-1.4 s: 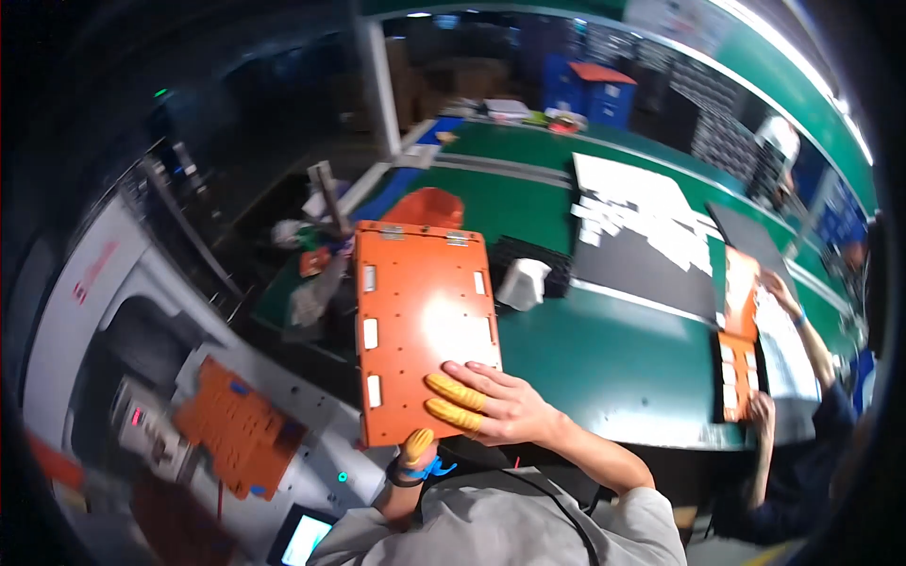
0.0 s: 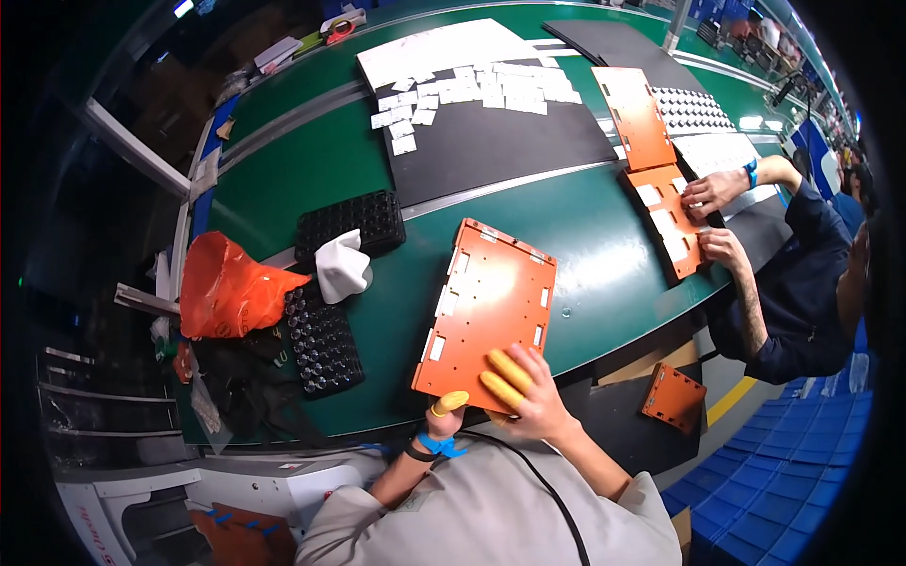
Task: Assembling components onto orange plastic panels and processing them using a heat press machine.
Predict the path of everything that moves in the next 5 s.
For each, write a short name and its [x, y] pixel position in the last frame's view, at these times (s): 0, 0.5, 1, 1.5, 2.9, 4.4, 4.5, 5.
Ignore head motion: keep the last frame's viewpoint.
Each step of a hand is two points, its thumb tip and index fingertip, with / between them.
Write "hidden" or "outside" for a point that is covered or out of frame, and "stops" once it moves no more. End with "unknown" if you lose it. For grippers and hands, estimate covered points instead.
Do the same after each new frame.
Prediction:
orange hinged panel fixture: [487, 314] [503, 319] [499, 328] [317, 399] [235, 551] stops
left hand: [450, 389]/[454, 358] [481, 396]/[490, 376] [481, 409]/[497, 385] [394, 500]/[374, 480] outside outside outside outside
right hand: [494, 404]/[484, 374] [526, 413]/[527, 366] [547, 399]/[537, 374] [404, 428]/[385, 407] [225, 551]/[229, 550] [316, 529]/[319, 539] [321, 523]/[322, 536] [333, 509]/[334, 522]

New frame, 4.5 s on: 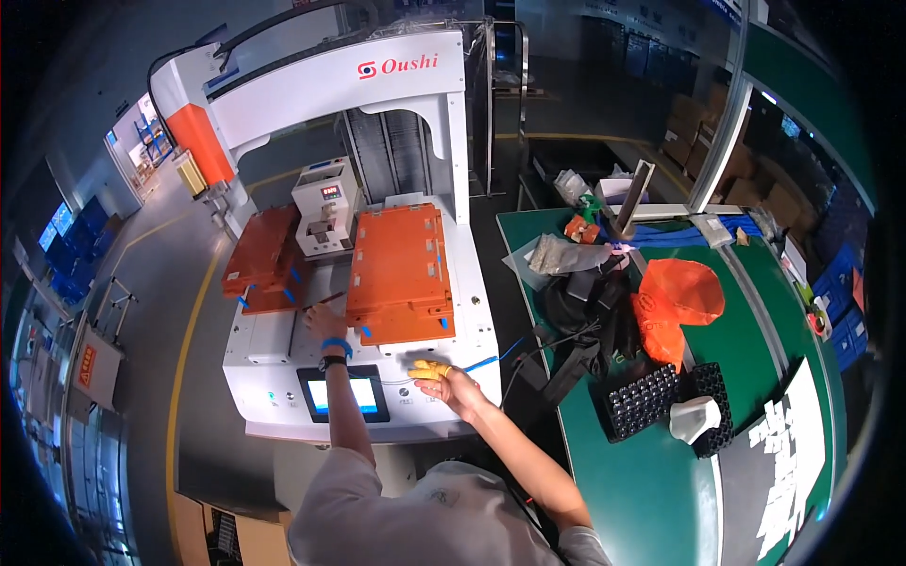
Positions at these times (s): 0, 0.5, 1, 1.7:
thin red hand tool: [330, 299] hidden hidden [406, 423]
left hand: [341, 312]/[319, 304] [348, 294]/[339, 282] [346, 359]/[359, 374] [385, 390]/[414, 398]
right hand: [438, 367]/[419, 362] [447, 378]/[428, 374] [432, 385]/[415, 376] [431, 445]/[419, 439]

